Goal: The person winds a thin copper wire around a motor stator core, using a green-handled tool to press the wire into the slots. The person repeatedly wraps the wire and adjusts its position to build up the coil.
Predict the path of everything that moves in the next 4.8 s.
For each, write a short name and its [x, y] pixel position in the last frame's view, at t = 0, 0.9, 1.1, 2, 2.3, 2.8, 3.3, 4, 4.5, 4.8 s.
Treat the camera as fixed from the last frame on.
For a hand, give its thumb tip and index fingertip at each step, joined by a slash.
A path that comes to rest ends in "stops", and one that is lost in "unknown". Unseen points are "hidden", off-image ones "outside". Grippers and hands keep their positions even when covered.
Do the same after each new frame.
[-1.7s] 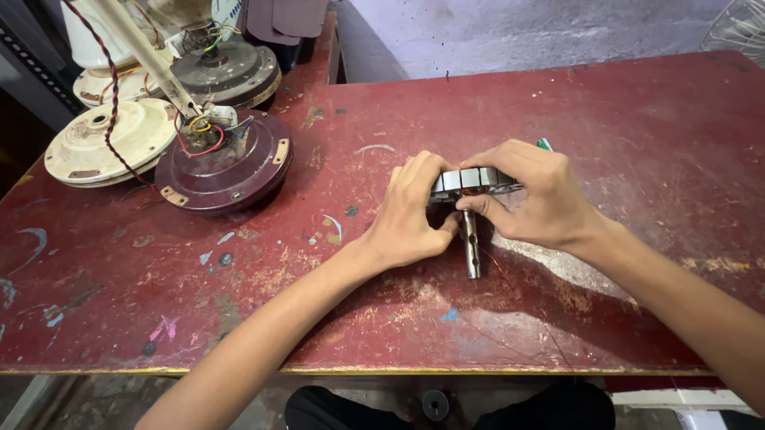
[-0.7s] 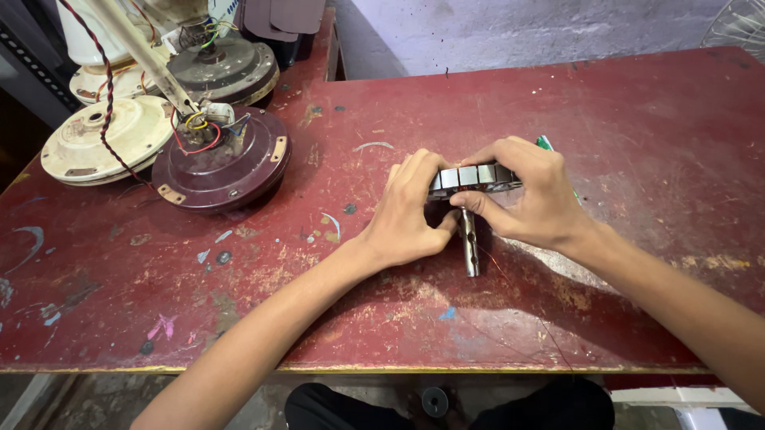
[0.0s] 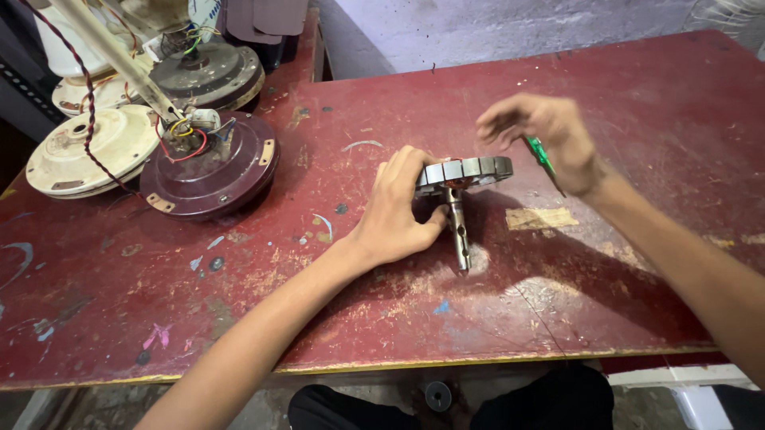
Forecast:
green-handled screwdriver: [544, 162] [625, 48] [615, 132] [512, 186] [525, 184] [537, 189] [518, 179] [502, 173] [593, 153] [521, 125]
right hand: [535, 109]/[495, 131] [597, 55]/[605, 46] [557, 137]/[579, 122] [474, 191]/[506, 174] [488, 186]/[522, 168] [496, 183]/[538, 170] [478, 179]/[514, 166] [465, 179]/[489, 170] [533, 148]/[557, 136] [488, 142]/[503, 128]

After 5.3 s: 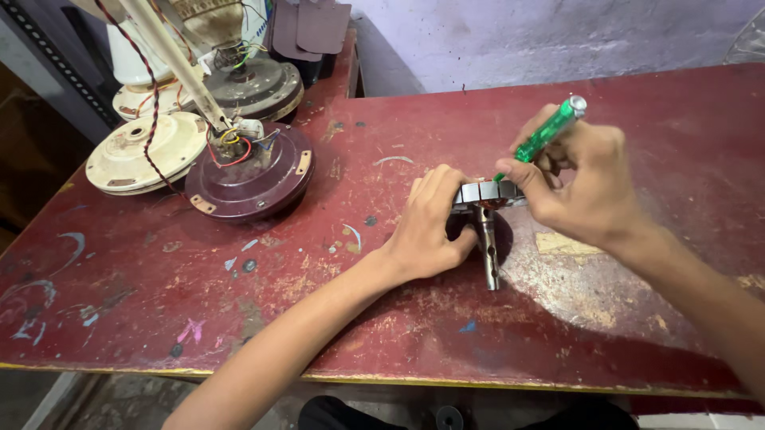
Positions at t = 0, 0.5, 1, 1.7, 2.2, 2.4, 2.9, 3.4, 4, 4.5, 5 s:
green-handled screwdriver: [540, 140] [554, 115] [555, 112] [569, 114] [587, 157] [588, 176] [578, 180] stops
thin copper wire: [546, 351] [546, 351] [546, 351] [546, 351] [546, 351] [546, 351] [546, 351] [487, 205] [500, 220] [524, 206] [519, 173]
left hand: [466, 231]/[468, 188] [468, 231]/[472, 189] [468, 230]/[471, 189] [469, 230]/[474, 187] [463, 226]/[467, 189] [465, 227]/[467, 192] [468, 213]/[472, 188] [472, 214]/[474, 183] [487, 215]/[481, 180] stops
right hand: [507, 164]/[524, 162] [501, 170]/[530, 167] [502, 181]/[529, 169] [514, 156]/[543, 158] [544, 151]/[573, 161] [553, 182]/[574, 175] [557, 191]/[594, 182] [485, 268]/[505, 264] [533, 254]/[523, 258] [551, 206]/[556, 192] [536, 158]/[542, 157]

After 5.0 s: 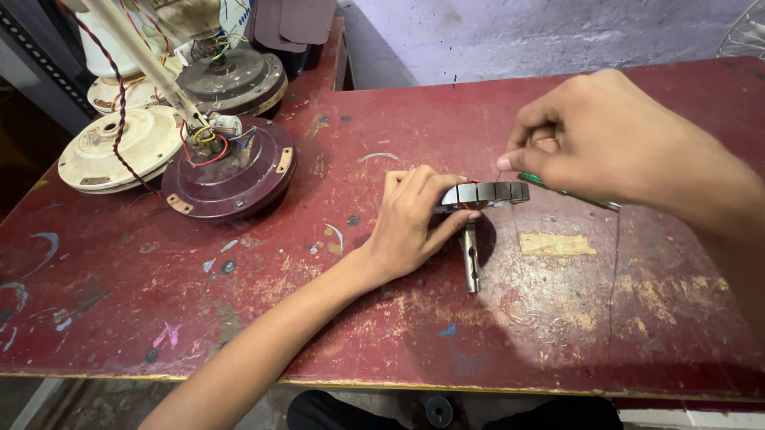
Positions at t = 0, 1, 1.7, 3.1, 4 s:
thin copper wire: [498, 177] [475, 185] [515, 188] [460, 174] [435, 219]
left hand: [473, 217]/[461, 181] [477, 219]/[462, 177] [477, 219]/[466, 184] [476, 210]/[462, 177] [450, 193]/[464, 183]
right hand: [519, 160]/[526, 158] [483, 178]/[488, 172] [548, 171]/[557, 165] [478, 154]/[499, 159] [481, 219]/[492, 229]

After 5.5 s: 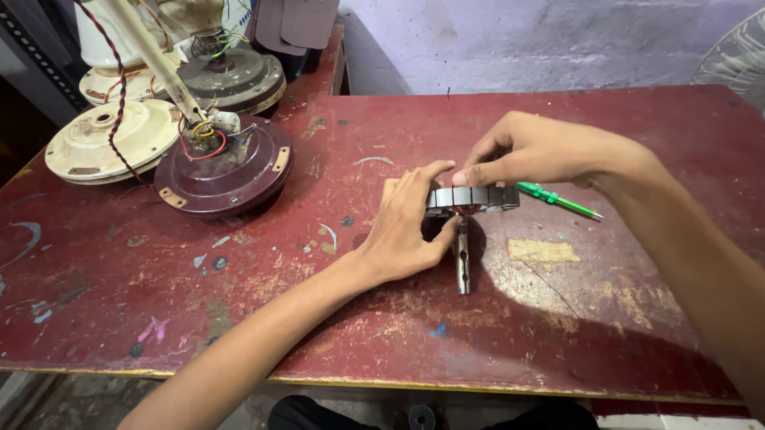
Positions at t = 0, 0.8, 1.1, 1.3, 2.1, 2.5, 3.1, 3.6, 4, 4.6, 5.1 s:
green-handled screwdriver: [556, 199] [556, 199] [556, 199] [556, 199] [556, 199] [556, 199] [552, 197] [579, 128] [623, 189] [533, 197] [528, 200]
thin copper wire: [471, 191] [475, 189] [475, 190] [474, 188] [468, 185] [456, 188] [553, 306] stops
left hand: [452, 223]/[447, 166] [454, 224]/[450, 188] [456, 224]/[453, 180] [456, 222]/[452, 183] [452, 222]/[448, 173] [454, 223]/[451, 171] [452, 222]/[456, 184] stops
right hand: [457, 185]/[467, 189] [460, 188]/[471, 193] [460, 187]/[474, 198] [456, 188]/[472, 199] [457, 187]/[455, 194] [455, 189]/[459, 196] [533, 202]/[547, 185] [593, 139]/[600, 126] [623, 200]/[635, 195] [526, 210]/[533, 195] [515, 221]/[530, 203]

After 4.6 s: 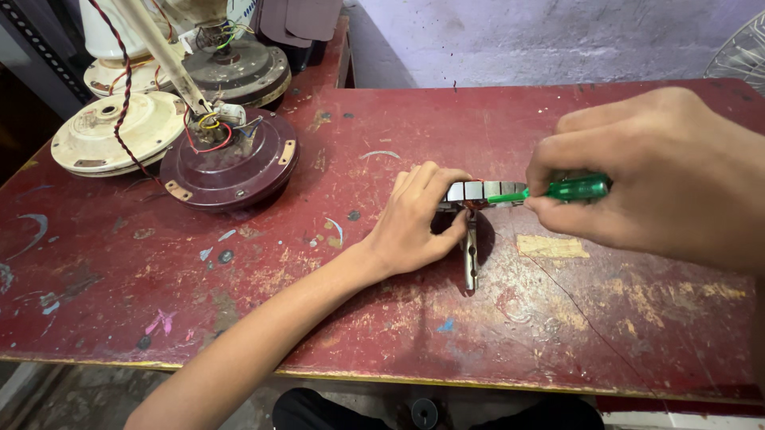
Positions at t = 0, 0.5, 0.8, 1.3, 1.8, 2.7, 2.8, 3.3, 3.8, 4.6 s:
green-handled screwdriver: [547, 192] [542, 195] [528, 206] [525, 202] [537, 194] [529, 206] [528, 211] [514, 232] [517, 208] [510, 223]
right hand: [540, 206]/[547, 190] [528, 217]/[543, 198] [524, 236]/[533, 211] [518, 228]/[524, 203] [528, 215]/[529, 194] [519, 229]/[526, 209] [519, 231]/[522, 210] [493, 251]/[495, 225] [498, 225]/[507, 200] [497, 241]/[509, 221]

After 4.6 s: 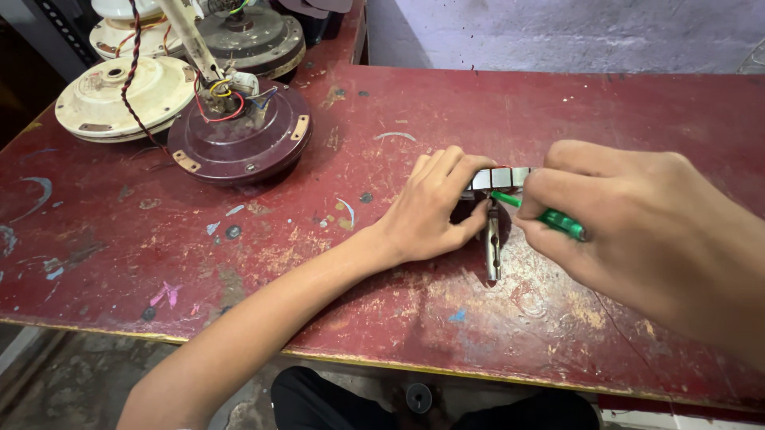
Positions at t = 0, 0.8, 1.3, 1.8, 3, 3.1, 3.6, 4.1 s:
green-handled screwdriver: [541, 214] [528, 227] [490, 224] [472, 256] [508, 256] [508, 258] [510, 242] [526, 230]
right hand: [524, 233]/[539, 212] [519, 244]/[533, 228] [489, 296]/[468, 267] [449, 275]/[458, 257] [498, 250]/[518, 272] [502, 254]/[523, 277] [513, 247]/[527, 269] [539, 232]/[552, 260]

